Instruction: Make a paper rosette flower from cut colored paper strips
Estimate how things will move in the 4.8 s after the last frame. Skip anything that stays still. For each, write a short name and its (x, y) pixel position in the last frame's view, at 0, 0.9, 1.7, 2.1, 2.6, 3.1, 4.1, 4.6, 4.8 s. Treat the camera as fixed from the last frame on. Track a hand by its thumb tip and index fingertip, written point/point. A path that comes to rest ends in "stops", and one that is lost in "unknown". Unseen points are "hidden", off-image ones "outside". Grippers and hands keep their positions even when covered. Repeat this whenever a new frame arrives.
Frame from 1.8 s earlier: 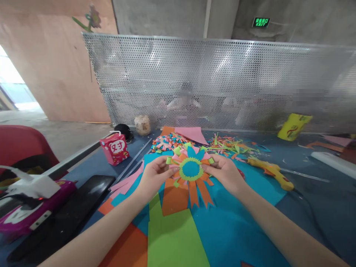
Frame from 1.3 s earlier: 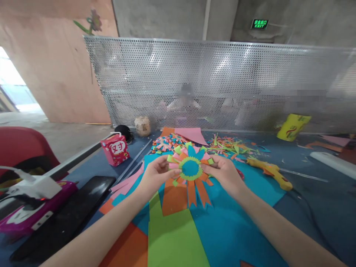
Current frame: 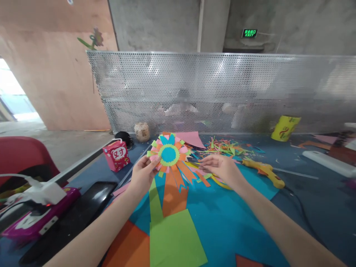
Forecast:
multicolored paper rosette with ribbon tails: (169, 155) (174, 160) (158, 152) (160, 151) (154, 148) (163, 155) (192, 186) (201, 201) (200, 200)
left hand: (160, 158)/(156, 157) (165, 161)/(162, 157) (152, 155)/(147, 157) (153, 157)/(150, 157) (149, 156)/(143, 155) (156, 160)/(152, 159) (183, 182)/(180, 180) (188, 192)/(191, 185) (189, 195)/(192, 188)
right hand: (202, 167)/(203, 163) (202, 169)/(201, 165) (242, 210)/(230, 202) (179, 190)/(180, 178) (179, 197)/(181, 193) (176, 223)/(166, 217) (208, 229)/(204, 235) outside/(198, 266) outside

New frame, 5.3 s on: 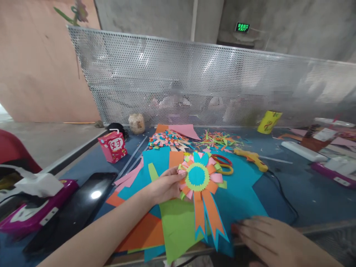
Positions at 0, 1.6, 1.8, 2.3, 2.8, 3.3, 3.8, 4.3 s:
multicolored paper rosette with ribbon tails: (197, 177) (195, 176) (191, 167) (182, 156) (184, 159) (183, 158) (184, 155) (185, 153)
left hand: (188, 173)/(193, 169) (187, 170)/(184, 169) (183, 163)/(179, 158) (176, 159)/(170, 155) (180, 160)/(174, 155) (111, 165)/(102, 156) (111, 201)/(103, 197) (130, 243)/(135, 224)
right hand: (246, 255)/(231, 240) (255, 240)/(243, 234) (218, 189)/(215, 167) (191, 159)/(190, 155) (193, 162)/(194, 161) (193, 162)/(193, 161) (195, 160)/(194, 158) (197, 158)/(195, 155)

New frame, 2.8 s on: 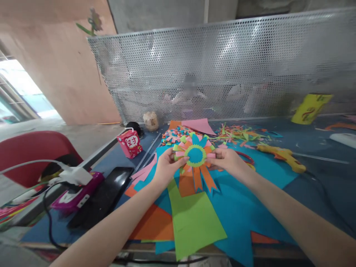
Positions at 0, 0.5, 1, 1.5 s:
left hand: (190, 157)/(184, 151) (123, 162)/(115, 153) (125, 194)/(119, 189) (144, 232)/(148, 215)

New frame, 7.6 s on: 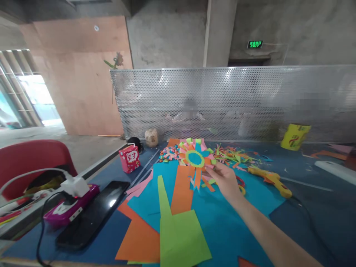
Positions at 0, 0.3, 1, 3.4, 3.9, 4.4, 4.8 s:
multicolored paper rosette with ribbon tails: (194, 159) (195, 160) (183, 183) (181, 199) stops
scissors with yellow and red handles: (240, 184) (240, 184) (240, 184) (240, 184) (240, 184) (240, 184) (222, 176)
right hand: (205, 168)/(205, 166) (205, 169)/(205, 166) (199, 180)/(196, 173) unknown

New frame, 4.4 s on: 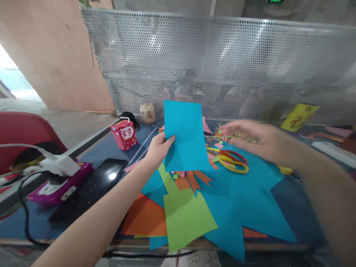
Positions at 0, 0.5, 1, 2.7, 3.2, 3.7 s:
small blue paper sheet: (185, 137) (182, 137) (177, 130) (161, 119) stops
scissors with yellow and red handles: (225, 158) (223, 154) (240, 137) hidden hidden (223, 159)
left hand: (177, 136)/(178, 134) (178, 136)/(176, 133) (174, 132)/(171, 128) (160, 128)/(156, 125) stops
right hand: (248, 148)/(240, 133) (238, 160)/(234, 157) (233, 136)/(231, 145) unknown

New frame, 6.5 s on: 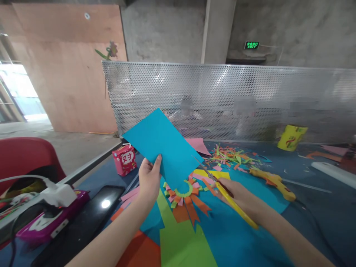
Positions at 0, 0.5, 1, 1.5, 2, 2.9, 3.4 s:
small blue paper sheet: (164, 147) (165, 147) (173, 156) (167, 148) (168, 148) (169, 151) (172, 151)
left hand: (161, 155)/(159, 156) (162, 155)/(160, 158) (163, 155)/(155, 168) (164, 156)/(161, 159) (164, 156)/(162, 161) (167, 157)/(165, 159) (169, 158)/(167, 158)

